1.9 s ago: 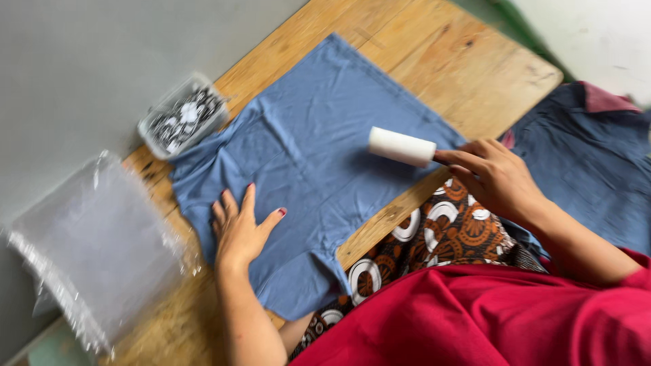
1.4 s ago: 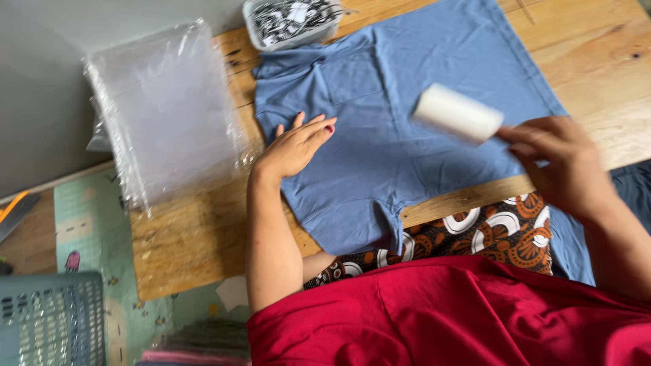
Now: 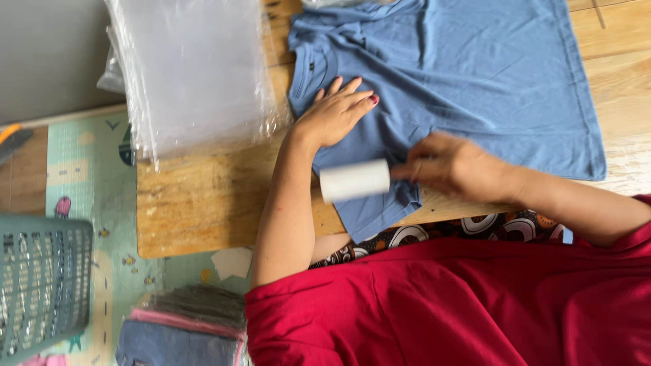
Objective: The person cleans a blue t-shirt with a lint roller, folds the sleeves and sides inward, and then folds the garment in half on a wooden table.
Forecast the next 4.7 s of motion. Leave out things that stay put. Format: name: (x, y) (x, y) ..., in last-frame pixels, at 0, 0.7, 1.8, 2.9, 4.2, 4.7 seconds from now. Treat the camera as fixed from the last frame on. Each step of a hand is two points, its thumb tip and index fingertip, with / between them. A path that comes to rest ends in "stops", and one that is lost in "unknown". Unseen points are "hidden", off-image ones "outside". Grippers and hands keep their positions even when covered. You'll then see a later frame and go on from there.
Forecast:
white lint roller: (359, 180) (445, 225) (468, 33) (343, 77) (355, 65) (402, 27)
light blue t-shirt: (442, 97) (442, 97) (482, 148) (469, 140) stops
left hand: (372, 101)/(374, 97) (393, 146)/(400, 91) (398, 153)/(374, 133) (429, 196)/(402, 179) (394, 155)/(375, 120) (379, 144)/(356, 103)
right hand: (414, 181)/(398, 176) (509, 239)/(488, 234) (523, 66)/(508, 47) (397, 71)/(379, 66) (402, 62)/(389, 60) (466, 38)/(458, 33)

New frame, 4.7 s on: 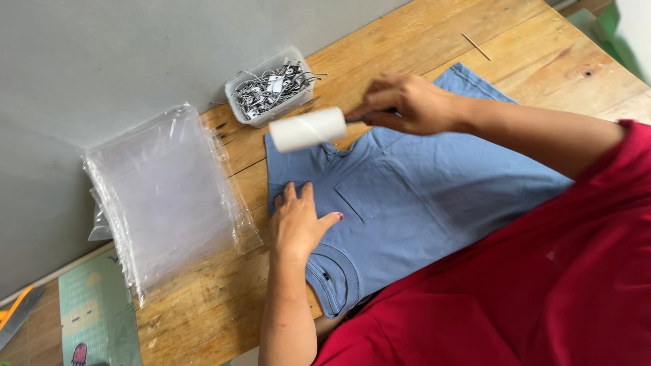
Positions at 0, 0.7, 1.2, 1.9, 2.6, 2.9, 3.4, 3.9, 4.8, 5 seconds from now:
white lint roller: (311, 129) (361, 197) (447, 104) (486, 115) (509, 136) (540, 141) (561, 54) (445, 48) outside outside
light blue t-shirt: (407, 193) (407, 193) (407, 193) (407, 193) (407, 193) (407, 193) (407, 193) (414, 178) outside (349, 102)
left hand: (335, 215)/(306, 186) (303, 175)/(296, 179) (340, 211)/(314, 176) (340, 209)/(314, 176) (340, 210)/(312, 174) (337, 208)/(311, 173) (277, 178)/(261, 172) (285, 179)/(280, 177) outside (277, 296)/(269, 273)
right hand: (363, 122)/(356, 120) (408, 204)/(393, 200) (489, 123)/(475, 112) (531, 145)/(518, 129) (553, 170)/(541, 153) (584, 180)/(574, 160) (586, 102)/(573, 99) (471, 77)/(471, 55) outside (574, 14)/outside

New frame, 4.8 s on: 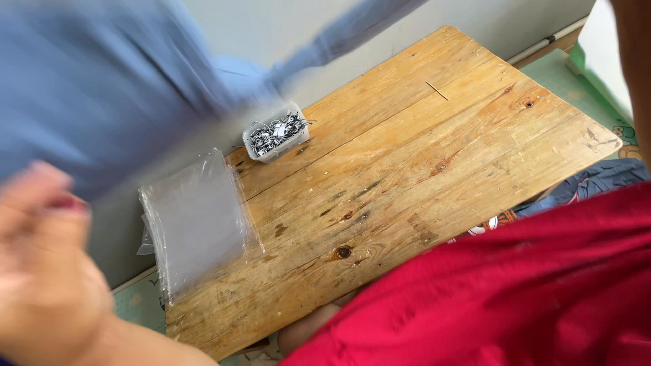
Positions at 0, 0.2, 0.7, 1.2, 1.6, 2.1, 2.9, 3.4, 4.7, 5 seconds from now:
white lint roller: (487, 45) (513, 28) (496, 97) (393, 160) (397, 192) (403, 202) (491, 140) (502, 136) (313, 162) (294, 200)
light blue t-shirt: (132, 76) (322, 136) (357, 183) stops
left hand: (74, 204)/(45, 181) (250, 262)/(247, 248) (304, 325)/(312, 320) (332, 231)/(312, 190) (333, 246)/(317, 198) (335, 248)/(321, 199) (336, 247)/(322, 199) (337, 247)/(321, 201) (360, 292)/(369, 236) (360, 292)/(370, 237)
right hand: (483, 37)/(498, 28) (485, 63)/(493, 50) (511, 143)/(512, 123) (434, 178)/(421, 169) (442, 213)/(427, 200) (454, 228)/(437, 215) (522, 177)/(512, 158) (537, 174)/(525, 155) (349, 157)/(332, 157) (324, 183)/(310, 189)

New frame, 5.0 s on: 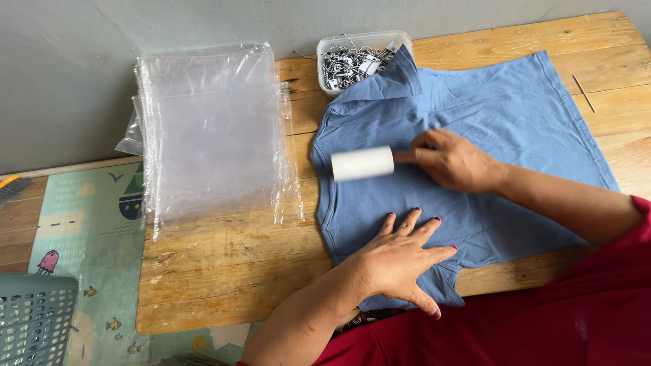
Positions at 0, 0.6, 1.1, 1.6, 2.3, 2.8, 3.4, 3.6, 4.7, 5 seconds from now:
white lint roller: (366, 163) (349, 115) (345, 125) (343, 146) (367, 228) (351, 209) (362, 199) (365, 264) (391, 191) (421, 131)
left hand: (438, 318)/(456, 248) (412, 252)/(403, 198) (411, 250)/(402, 200) (411, 250)/(402, 200) (321, 134)/(321, 126) (308, 129)/(311, 119) (323, 135)/(321, 129) (321, 133)/(320, 127) (329, 149)/(327, 142) (328, 161)/(325, 151)
right hand: (417, 157)/(395, 158) (400, 126)/(382, 118) (396, 133)/(377, 125) (391, 144)/(375, 140) (423, 227)/(403, 224) (403, 207)/(385, 203) (421, 212)/(403, 204) (424, 250)/(402, 250) (450, 210)/(433, 199) (469, 163)/(457, 148)

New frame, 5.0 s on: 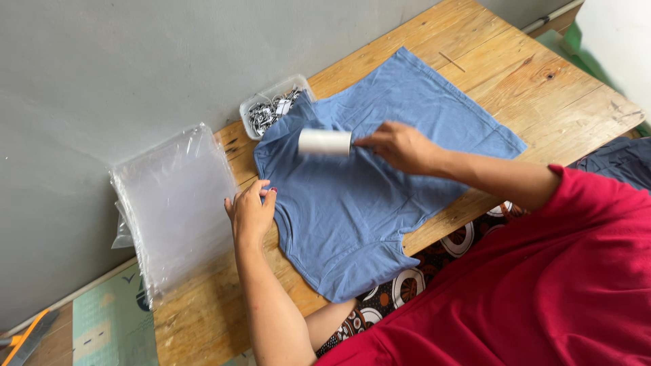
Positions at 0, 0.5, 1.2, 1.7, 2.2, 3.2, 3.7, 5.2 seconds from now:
white lint roller: (329, 142) (347, 174) (407, 94) (387, 106) (386, 172) (447, 119) (489, 111) (371, 231)
left hand: (272, 192)/(269, 186) (299, 199)/(286, 183) (317, 223)/(296, 189) (319, 223)/(297, 188) (324, 230)/(305, 189) (325, 233)/(305, 191) (324, 232)/(305, 190) (298, 193)/(298, 182)
right hand: (375, 151)/(360, 144) (395, 173)/(380, 172) (448, 107)/(434, 99) (426, 116)/(413, 109) (436, 179)/(416, 175) (494, 143)/(476, 132) (530, 141)/(516, 127) (416, 213)/(397, 220)

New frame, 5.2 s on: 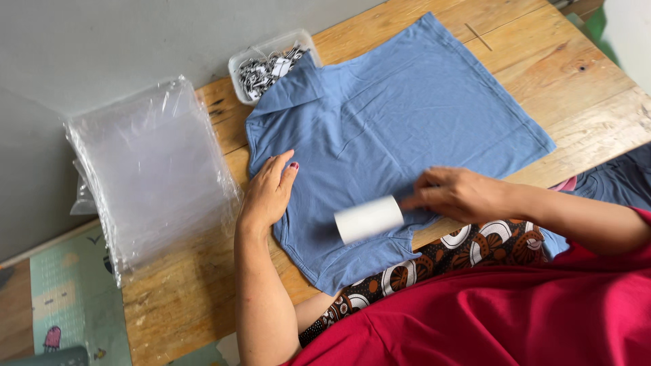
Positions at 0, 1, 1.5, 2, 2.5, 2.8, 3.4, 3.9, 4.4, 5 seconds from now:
white lint roller: (372, 218) (294, 217) (372, 92) (362, 89) (421, 46) (418, 104) (442, 120) (427, 100) (431, 144) (484, 124)
left hand: (294, 167)/(293, 153) (218, 149)/(219, 127) (312, 168)/(300, 151) (322, 176)/(298, 151) (329, 213)/(309, 161) (327, 214)/(307, 162) (329, 218)/(313, 163) stops
right hand: (425, 203)/(403, 208) (343, 204)/(324, 206) (420, 106)/(404, 96) (407, 104)/(392, 93) (462, 66)/(444, 55) (471, 123)/(451, 108) (490, 144)/(475, 131) (471, 117)/(455, 108) (482, 169)/(464, 155) (521, 163)/(515, 141)

